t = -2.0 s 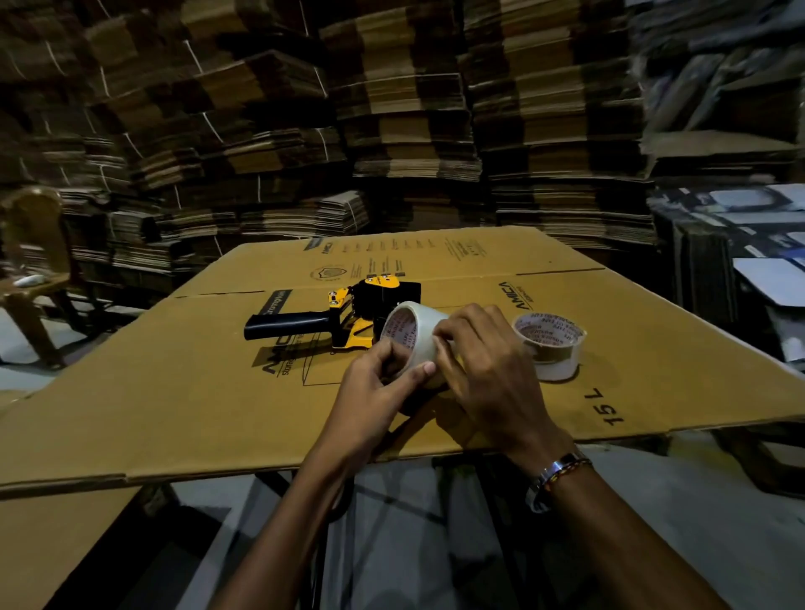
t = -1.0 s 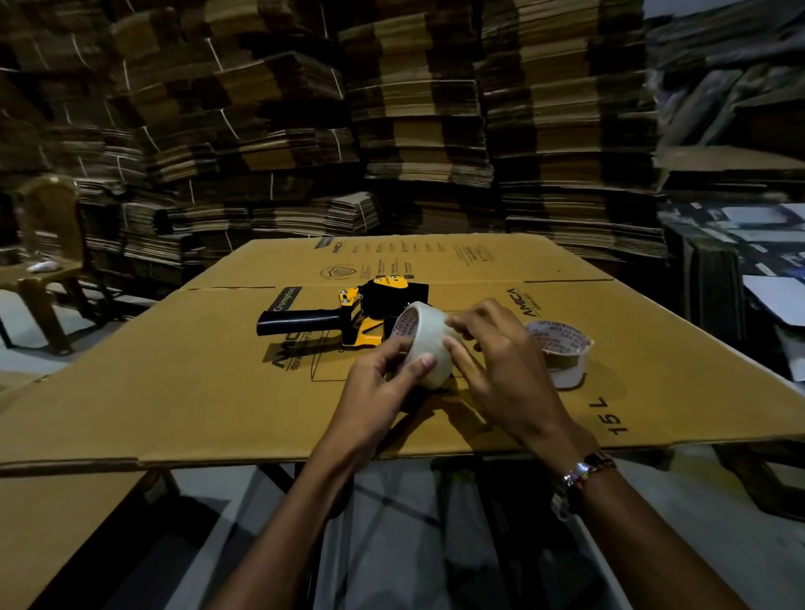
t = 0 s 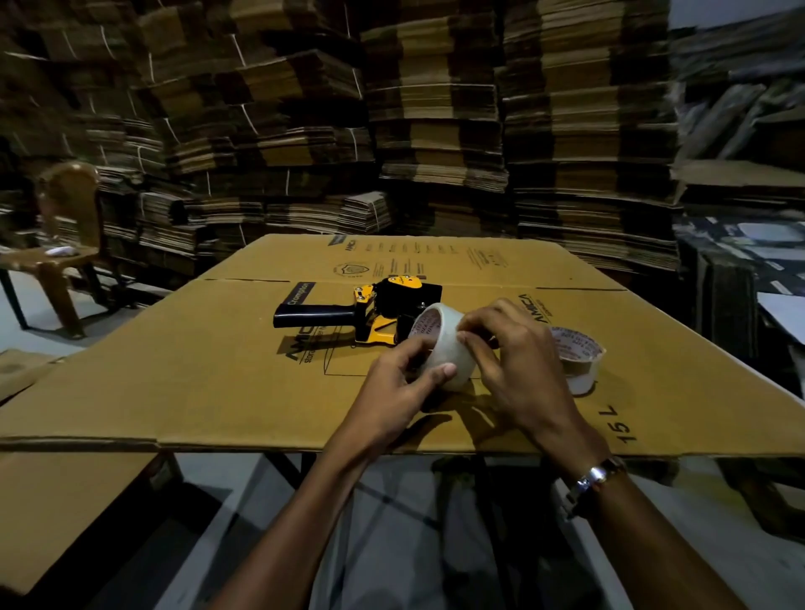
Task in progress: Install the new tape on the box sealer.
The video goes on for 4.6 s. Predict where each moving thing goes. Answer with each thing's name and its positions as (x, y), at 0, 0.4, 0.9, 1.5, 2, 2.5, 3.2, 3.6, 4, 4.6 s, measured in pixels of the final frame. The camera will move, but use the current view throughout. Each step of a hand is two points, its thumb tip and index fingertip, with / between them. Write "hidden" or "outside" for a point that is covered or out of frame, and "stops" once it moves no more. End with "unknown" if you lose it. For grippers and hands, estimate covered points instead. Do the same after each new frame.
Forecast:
roll of clear packing tape: (443, 343) (446, 344) (452, 340) (473, 351) (469, 340) (440, 290) (424, 300) (425, 305) stops
left hand: (446, 363)/(450, 352) (446, 357)/(449, 334) (438, 360)/(449, 331) (419, 346)/(427, 318) (457, 373)/(438, 325) (413, 347)/(383, 291) (435, 334)/(409, 280) (430, 338)/(406, 284) (440, 334)/(409, 287) (434, 343)/(414, 293)
right hand: (462, 335)/(461, 328) (465, 346)/(465, 339) (518, 308)/(511, 289) (482, 350)/(495, 333) (466, 343)/(489, 335) (449, 299)/(464, 285) (432, 298)/(441, 286) (454, 273)/(436, 285) (446, 280)/(440, 292) (448, 281)/(434, 293)

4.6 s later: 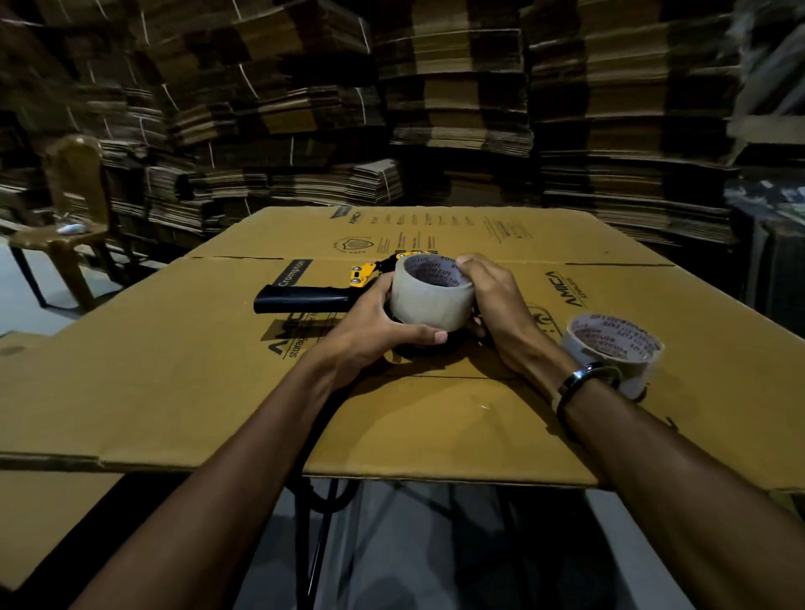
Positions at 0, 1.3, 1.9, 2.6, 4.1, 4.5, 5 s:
roll of clear packing tape: (431, 292) (430, 306) (427, 309) (429, 310) (428, 315) stops
left hand: (442, 337)/(419, 273) (439, 361)/(429, 279) (438, 365)/(430, 281) (440, 365)/(425, 279) (436, 368)/(433, 290) stops
right hand: (461, 258)/(442, 273) (448, 257)/(423, 261) (446, 256)/(422, 267) (446, 258)/(422, 271) (444, 260)/(420, 280) (444, 265)/(422, 281) (444, 267)/(422, 284)

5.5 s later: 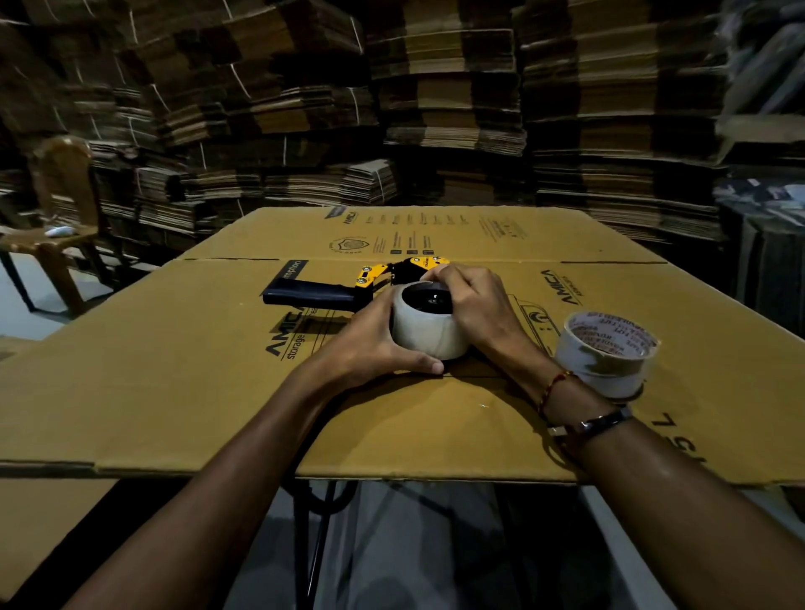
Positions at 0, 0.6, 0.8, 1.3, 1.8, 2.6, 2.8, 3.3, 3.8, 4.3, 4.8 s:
roll of clear packing tape: (429, 319) (429, 324) (430, 323) (425, 309) (434, 325) (436, 323) (434, 318) (427, 302) (426, 301) (424, 301) (417, 298)
black and yellow box sealer tape gun: (376, 287) (377, 287) (376, 283) (374, 273) (378, 288) (369, 327) (379, 345) (424, 344) (429, 346) (423, 348) (421, 357)
left hand: (443, 367)/(424, 286) (436, 370)/(408, 275) (440, 355)/(408, 273) (442, 352)/(413, 271) (462, 371)/(396, 284) (385, 368)/(358, 356) (465, 402)/(419, 380) (538, 363)/(495, 350) (379, 255)/(368, 240) (375, 284)/(390, 286) (375, 282)/(387, 280)
right hand: (442, 266)/(420, 287) (440, 274)/(420, 291) (438, 270)/(421, 290) (437, 289)/(447, 258) (465, 319)/(449, 297) (470, 328)/(452, 304) (468, 327)/(450, 301) (473, 296)/(453, 304) (465, 339)/(429, 299) (454, 350)/(413, 337) (414, 323)/(421, 292)

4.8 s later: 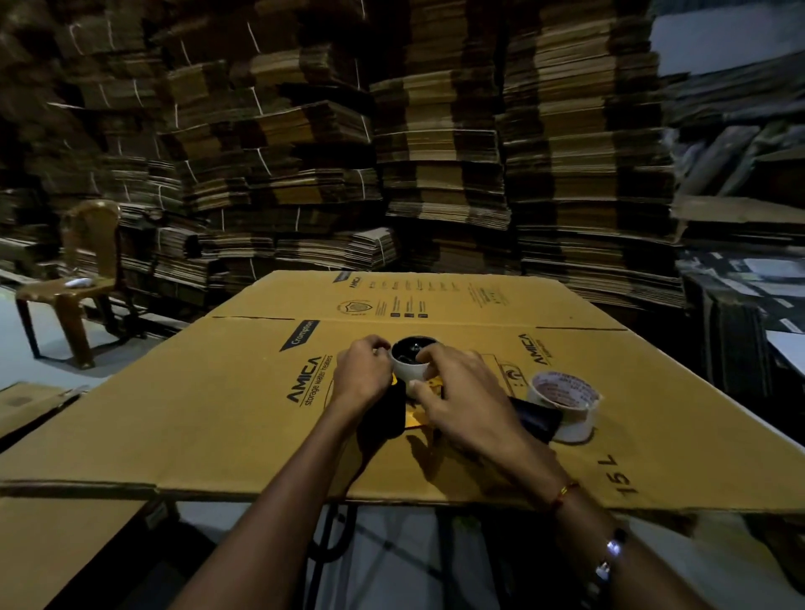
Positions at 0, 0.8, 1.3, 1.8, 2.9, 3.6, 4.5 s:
black and yellow box sealer tape gun: (415, 405) (423, 401) (419, 401) (421, 402) (427, 403) (429, 397) (434, 397)
left hand: (379, 344)/(389, 342) (384, 353)/(383, 358) (384, 355)/(384, 358) (385, 355)/(391, 339) (383, 353)/(391, 343) (430, 415)/(438, 412) (424, 419)/(430, 420)
right hand: (410, 378)/(416, 353) (435, 376)/(437, 368) (424, 376)/(437, 375) (436, 382)/(428, 383) (438, 429)/(444, 442) (433, 425)/(442, 434) (431, 437)/(431, 432)

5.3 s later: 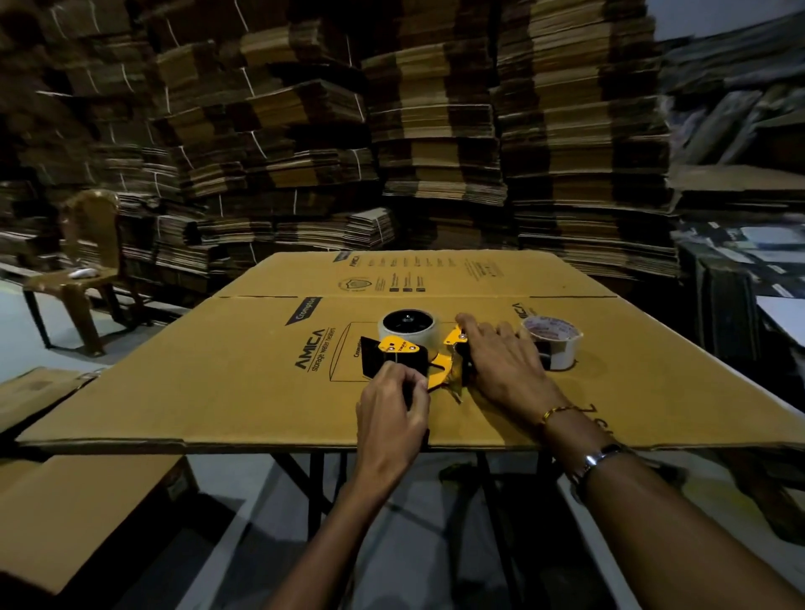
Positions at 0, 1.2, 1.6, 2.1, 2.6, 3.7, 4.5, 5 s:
black and yellow box sealer tape gun: (433, 361) (432, 365) (430, 361) (430, 361) (429, 361) (419, 366) stops
left hand: (419, 379)/(422, 386) (370, 390)/(373, 396) (360, 363)/(365, 365) (362, 365)/(363, 371) (372, 377)/(373, 382) (353, 359)/(358, 365) (355, 360)/(361, 363) (359, 365)/(365, 365)
right hand: (466, 372)/(461, 313) (461, 367)/(460, 312) (455, 363)/(461, 311) (460, 366)/(460, 315) (455, 363)/(458, 313) (446, 374)/(420, 341) (426, 358)/(426, 351) (445, 369)/(448, 321)

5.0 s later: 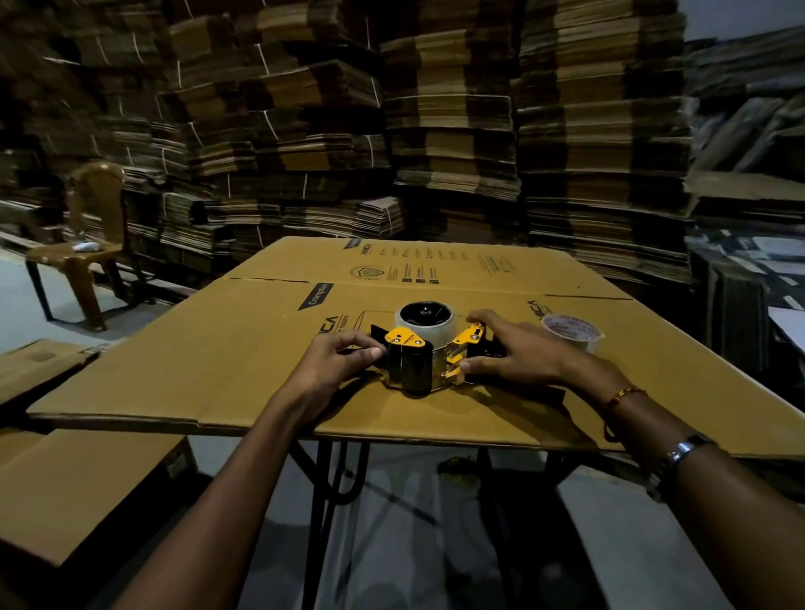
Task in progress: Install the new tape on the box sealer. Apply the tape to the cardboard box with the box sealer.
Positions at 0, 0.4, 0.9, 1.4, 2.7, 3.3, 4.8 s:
roll of clear packing tape: (425, 322) (433, 319) (426, 298) (441, 262) (446, 311) (424, 323) (384, 315)
black and yellow box sealer tape gun: (440, 356) (437, 352) (428, 329) (440, 292) (430, 377) (417, 387) (389, 394)
left hand: (377, 354)/(384, 355) (376, 339)/(385, 342) (364, 303)/(372, 304) (369, 284)/(364, 313) (387, 357)/(394, 357) (402, 345)/(404, 348) (362, 362)/(366, 374)
right hand: (465, 363)/(469, 315) (463, 366)/(461, 340) (457, 327)/(451, 319) (461, 293)/(468, 287) (448, 407)/(500, 348) (410, 416)/(456, 371) (379, 387)/(423, 357)

